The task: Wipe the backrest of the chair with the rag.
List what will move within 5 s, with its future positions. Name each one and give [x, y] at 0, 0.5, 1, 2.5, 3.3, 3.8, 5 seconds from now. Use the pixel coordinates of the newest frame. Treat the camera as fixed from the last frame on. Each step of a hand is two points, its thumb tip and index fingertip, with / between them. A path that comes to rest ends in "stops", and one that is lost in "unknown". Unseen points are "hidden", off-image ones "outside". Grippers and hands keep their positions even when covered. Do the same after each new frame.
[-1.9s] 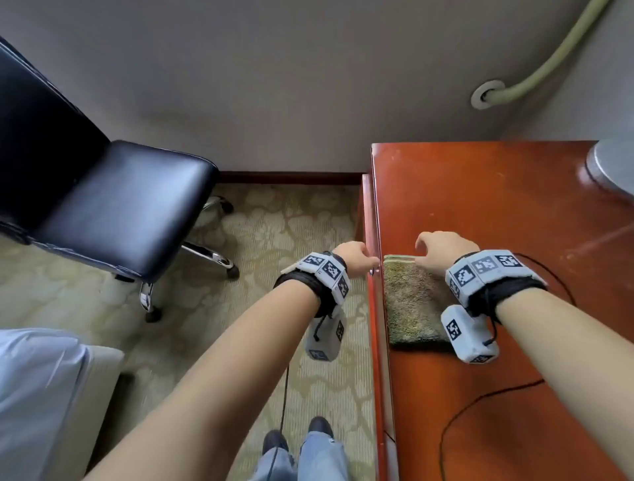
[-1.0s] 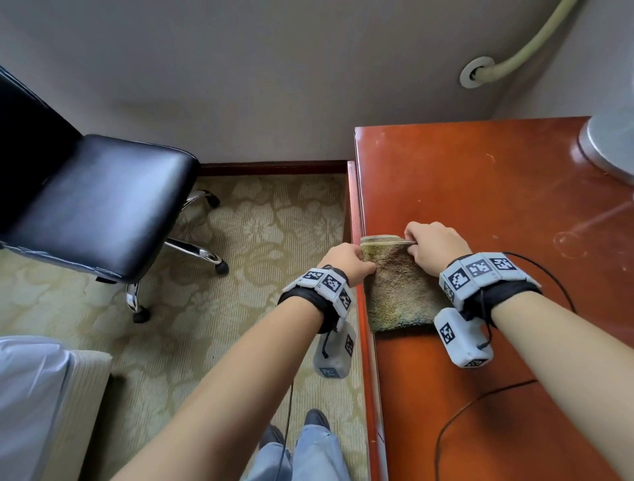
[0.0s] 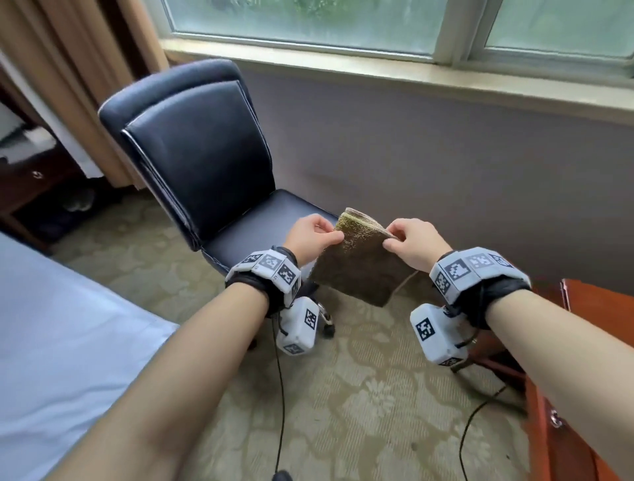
olive-green folded rag: [362, 260] [220, 199] [190, 141] [123, 152] [116, 175] [166, 183] [120, 154]
left hand: [342, 232]/[333, 233] [210, 180]/[206, 177] [183, 129]/[179, 129] [137, 134]/[131, 133] [138, 152]/[135, 148] [166, 174]/[173, 180] [134, 136]/[140, 144]
right hand: [385, 238]/[383, 234] [247, 184]/[249, 183] [214, 128]/[214, 129] [160, 146]/[151, 136] [133, 161]/[143, 150] [174, 166]/[183, 170] [134, 158]/[141, 140]

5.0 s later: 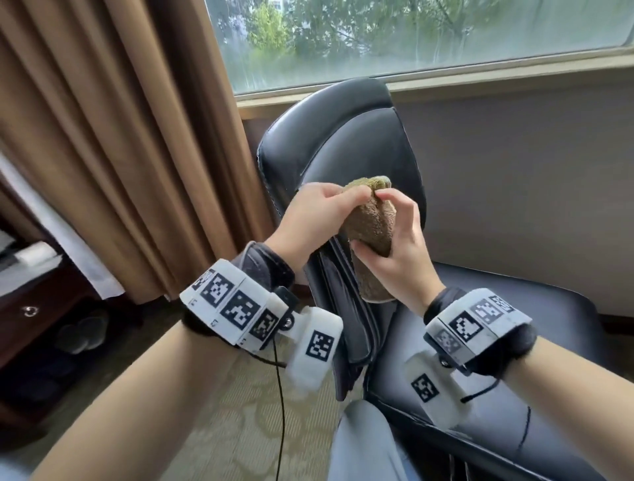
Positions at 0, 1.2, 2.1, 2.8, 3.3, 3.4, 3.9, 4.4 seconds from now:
olive-green folded rag: [371, 230] [348, 217] [344, 234] [344, 216] [348, 225] [342, 206] [339, 221] [343, 243]
left hand: [370, 185]/[368, 203] [297, 202]/[268, 142] [291, 190]/[267, 138] [294, 182]/[269, 134] stops
right hand: [355, 239]/[376, 192] [338, 210]/[338, 180] [333, 231]/[326, 208] [336, 209]/[329, 189] [341, 218]/[328, 201] [335, 201]/[324, 181] [332, 216]/[320, 198] [340, 242]/[327, 220]

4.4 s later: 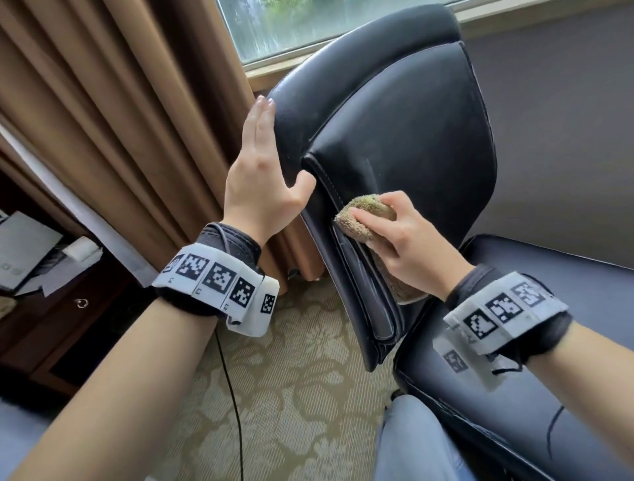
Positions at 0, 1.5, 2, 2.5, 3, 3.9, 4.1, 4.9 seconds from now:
olive-green folded rag: [374, 238] [362, 222] [355, 189] [394, 277] [388, 272] [397, 264] [399, 285] [402, 298]
left hand: [303, 167]/[269, 104] [300, 159]/[267, 106] [301, 159]/[270, 101] [294, 154]/[268, 102] [305, 173]/[260, 112] stops
right hand: [370, 238]/[352, 210] [359, 220]/[342, 196] [349, 187]/[336, 154] [392, 278]/[376, 254] [385, 275]/[372, 248] [396, 267]/[383, 241] [403, 293]/[384, 271] [400, 300]/[394, 275]

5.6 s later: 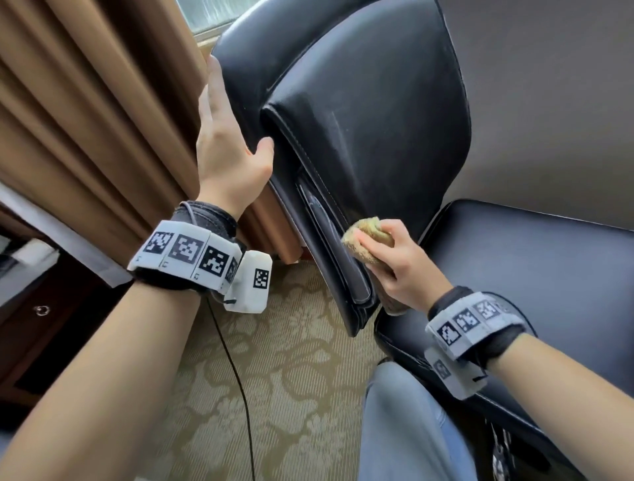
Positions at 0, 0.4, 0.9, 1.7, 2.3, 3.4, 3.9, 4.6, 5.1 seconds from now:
olive-green folded rag: [372, 254] [387, 280] [370, 291] [353, 282] [360, 293] [378, 319] [363, 301] [376, 301] [386, 324]
left hand: [262, 135]/[206, 66] [264, 133]/[207, 60] [262, 132]/[206, 59] [263, 135]/[208, 59] [280, 151]/[216, 60] [278, 147]/[215, 62] [291, 164]/[227, 109] [307, 198]/[254, 153] [310, 200]/[255, 154]
right hand: [369, 257]/[355, 231] [374, 266]/[380, 234] [365, 274]/[382, 252] [354, 261]/[375, 242] [370, 274]/[388, 260] [386, 295]/[392, 285] [370, 289]/[385, 276] [374, 288]/[386, 271] [393, 307]/[412, 298]

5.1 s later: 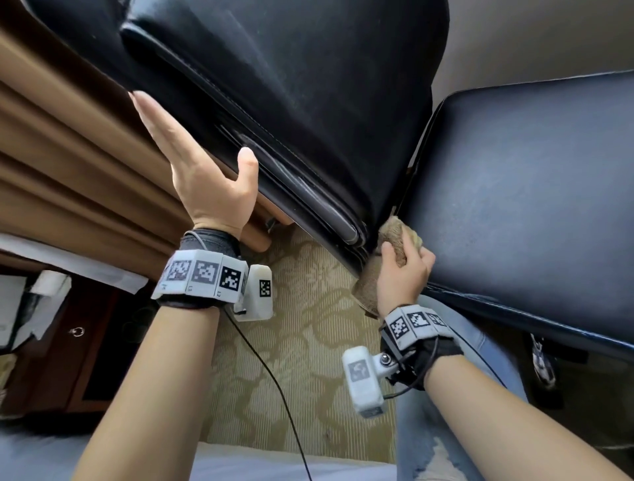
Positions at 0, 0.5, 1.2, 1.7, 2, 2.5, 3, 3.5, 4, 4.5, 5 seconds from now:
olive-green folded rag: [384, 263] [378, 280] [360, 239] [382, 268] [366, 241] [364, 242] [349, 209] [342, 193] [296, 152] [292, 133] [276, 131]
left hand: [244, 148]/[152, 109] [242, 148]/[157, 111] [241, 151]/[159, 109] [244, 147]/[162, 105] [241, 146]/[162, 108] [241, 145]/[162, 108] [240, 151]/[162, 107] [245, 155]/[164, 110] [238, 157]/[160, 108] [232, 158]/[154, 105] [231, 160]/[156, 106]
right hand: [387, 243]/[407, 227] [379, 263]/[395, 249] [362, 227]/[372, 205] [385, 254]/[387, 233] [366, 236]/[364, 214] [363, 235]/[362, 216] [350, 210]/[342, 186] [347, 196]/[336, 169] [290, 160]/[276, 127] [293, 144]/[272, 113] [272, 137]/[252, 110]

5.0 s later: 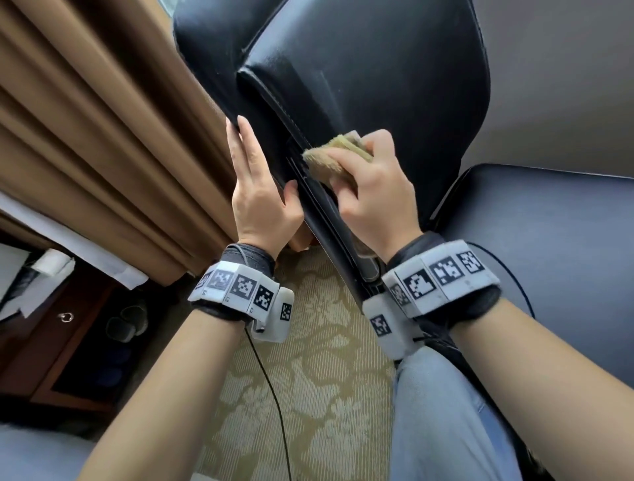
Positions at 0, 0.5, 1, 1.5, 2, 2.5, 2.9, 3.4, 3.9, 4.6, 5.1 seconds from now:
olive-green folded rag: [339, 174] [351, 138] [262, 38] [257, 46] [313, 40] [277, 25] [272, 34] [284, 14] [294, 2] outside [274, 23]
left hand: [289, 188]/[240, 133] [246, 146]/[189, 90] [230, 70]/[184, 33] [210, 70]/[186, 26] [209, 70]/[188, 23] [210, 72]/[189, 25] [215, 74]/[193, 23] [199, 36]/[193, 1] [200, 44]/[195, 21] stops
right hand: [335, 178]/[322, 153] [339, 115]/[328, 84] [240, 22]/outside [261, 55]/[230, 50] [300, 30]/[274, 2] [287, 27]/[261, 43] [285, 39]/[255, 44] [296, 25]/[260, 18] outside/[274, 16] outside [256, 13]/[260, 43]

